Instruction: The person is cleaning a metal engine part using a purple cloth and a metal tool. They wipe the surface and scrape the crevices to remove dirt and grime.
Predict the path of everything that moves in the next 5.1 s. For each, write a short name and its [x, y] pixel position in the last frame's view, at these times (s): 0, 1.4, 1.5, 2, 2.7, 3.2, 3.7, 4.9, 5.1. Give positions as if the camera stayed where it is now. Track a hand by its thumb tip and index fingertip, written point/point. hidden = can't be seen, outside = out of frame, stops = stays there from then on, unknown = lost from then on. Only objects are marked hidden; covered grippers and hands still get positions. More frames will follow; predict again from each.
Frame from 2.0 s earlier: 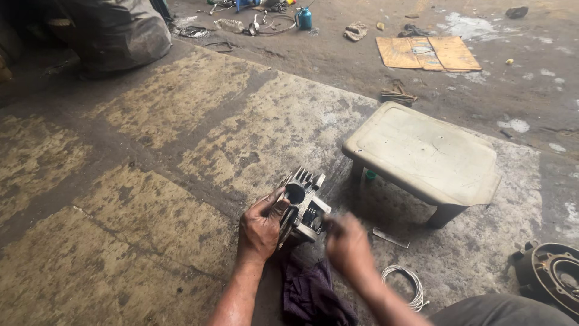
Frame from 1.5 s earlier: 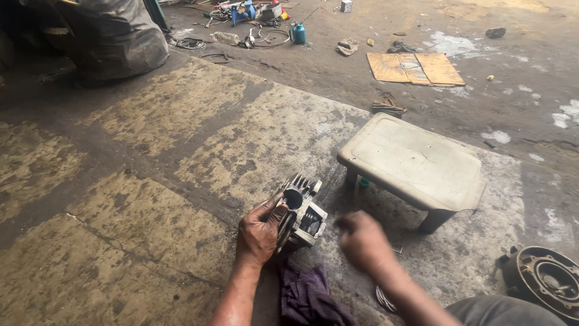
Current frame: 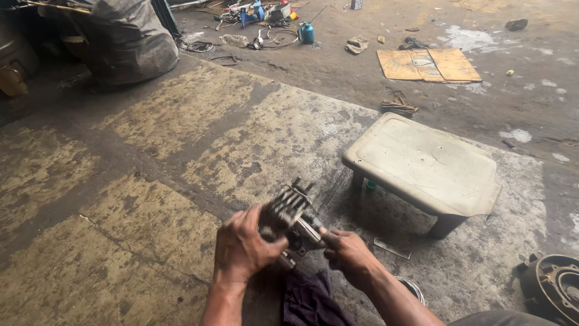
finned metal engine cylinder head: [291, 220] [303, 219] [301, 217] [300, 222] [301, 224] [298, 220] [300, 215] [298, 224] [304, 211]
purple cloth: [310, 300] [310, 300] [310, 300] [310, 300] [291, 300] [297, 214] [273, 212] [297, 182] [250, 243]
dark-handled scraper tool: [317, 227] hidden hidden [339, 253] [344, 257] stops
left hand: [280, 228]/[266, 215] [306, 211]/[287, 213] [306, 211]/[288, 214] [297, 252]/[274, 188] [294, 245]/[284, 196] [293, 240]/[285, 210] [298, 220]/[283, 205] [293, 233]/[277, 208] [293, 230]/[281, 205]
right hand: [321, 229]/[317, 243] [309, 280]/[299, 268] [325, 258]/[318, 250] [339, 264]/[337, 254] [321, 276]/[321, 248] [323, 236]/[306, 197] [295, 217]/[297, 192] [315, 184]/[310, 209] [298, 254]/[289, 242]

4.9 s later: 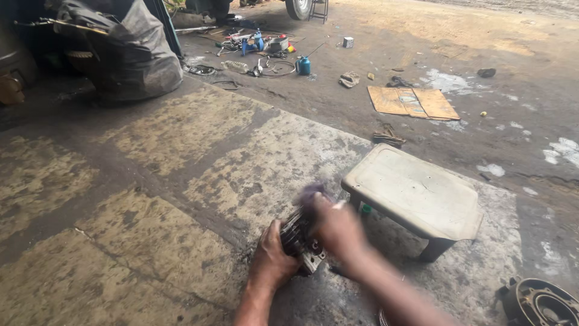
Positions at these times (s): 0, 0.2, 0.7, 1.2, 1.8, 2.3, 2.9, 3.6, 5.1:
finned metal engine cylinder head: [301, 241] [307, 229] [303, 236] [305, 235] [309, 234] [307, 232] [307, 235] [310, 232] [312, 233]
purple cloth: [313, 199] [269, 255] [338, 206] [344, 315] stops
thin flat metal blade: [390, 270] [390, 270] [390, 270] [390, 270] [353, 228] [315, 227] [321, 237] [320, 235] hidden
left hand: [297, 250]/[282, 225] [296, 247]/[285, 222] [305, 252]/[286, 221] [303, 256]/[283, 228] [313, 256]/[286, 217] [319, 261]/[292, 217] [318, 261]/[292, 215] [308, 219]/[303, 209] [302, 222]/[303, 215]
right hand: [323, 202]/[316, 226] [306, 269]/[297, 257] [328, 243]/[313, 209] [383, 256]/[383, 256] [357, 237]/[361, 218] [323, 242]/[319, 237] [328, 241]/[321, 237] [322, 246]/[321, 246] [309, 246]/[307, 254]

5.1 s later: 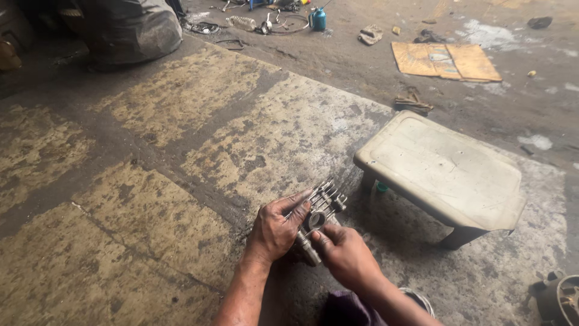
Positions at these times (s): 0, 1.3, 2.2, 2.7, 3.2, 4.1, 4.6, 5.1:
right hand: [312, 232]/[310, 240] [325, 251]/[304, 239] [317, 247]/[304, 232] [325, 224]/[325, 219] [321, 237]/[314, 228] [315, 226]/[308, 219] [319, 222]/[311, 221] [322, 218]/[320, 220]

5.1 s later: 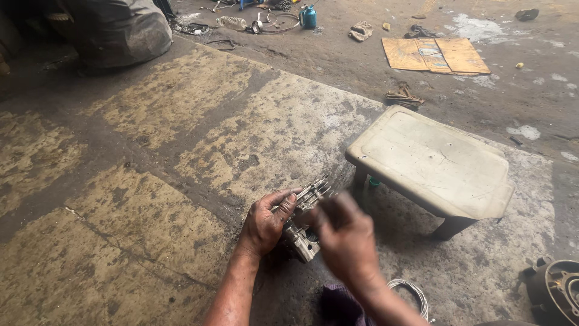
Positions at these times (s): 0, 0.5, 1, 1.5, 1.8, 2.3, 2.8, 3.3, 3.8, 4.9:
left hand: [294, 196]/[299, 189] [293, 197]/[297, 193] [291, 195]/[298, 192] [288, 193]/[295, 194] [291, 192]/[296, 209] [288, 191]/[288, 200] [286, 190]/[293, 212] [288, 191]/[290, 209] [287, 189]/[287, 195] [289, 196]/[293, 208]
right hand: [313, 212]/[311, 214] [317, 218]/[314, 220] [318, 233]/[322, 225] [311, 238]/[313, 238] [313, 235]/[312, 244] [320, 233]/[320, 235] [314, 230]/[314, 232] [311, 230]/[312, 237] [320, 217]/[317, 216] [329, 215]/[328, 217]

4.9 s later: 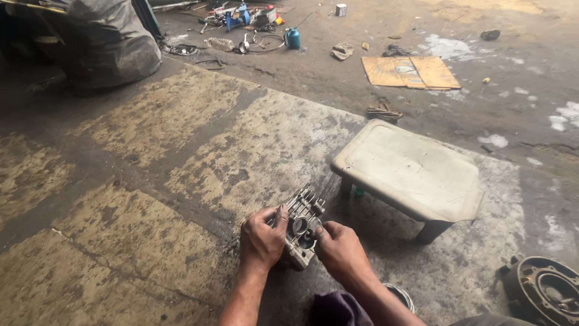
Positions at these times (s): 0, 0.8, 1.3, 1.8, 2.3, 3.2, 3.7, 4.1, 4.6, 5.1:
thin flat metal blade: [314, 232] hidden hidden hidden hidden [320, 209] [314, 216] [324, 205] stops
right hand: [320, 225]/[319, 226] [329, 204]/[313, 209] [321, 202]/[320, 212] [336, 201]/[330, 207] [332, 198]/[323, 200] [333, 203]/[323, 204] [327, 206]/[317, 208] [331, 206]/[324, 203] [334, 208]/[322, 206] [336, 202]/[333, 205]

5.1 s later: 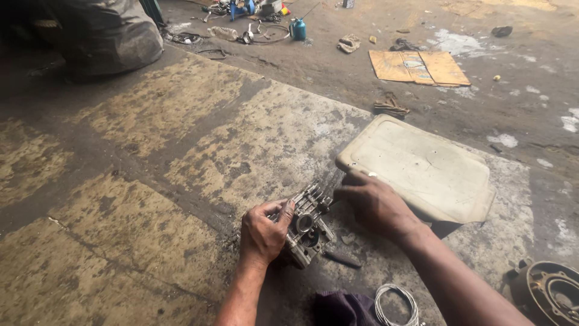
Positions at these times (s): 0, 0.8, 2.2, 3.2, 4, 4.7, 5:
right hand: [339, 199]/[336, 202] [336, 195]/[324, 202] [339, 203]/[333, 200] [336, 197]/[330, 197] [334, 204]/[334, 200] [333, 199]/[330, 204] [343, 194]/[344, 193]

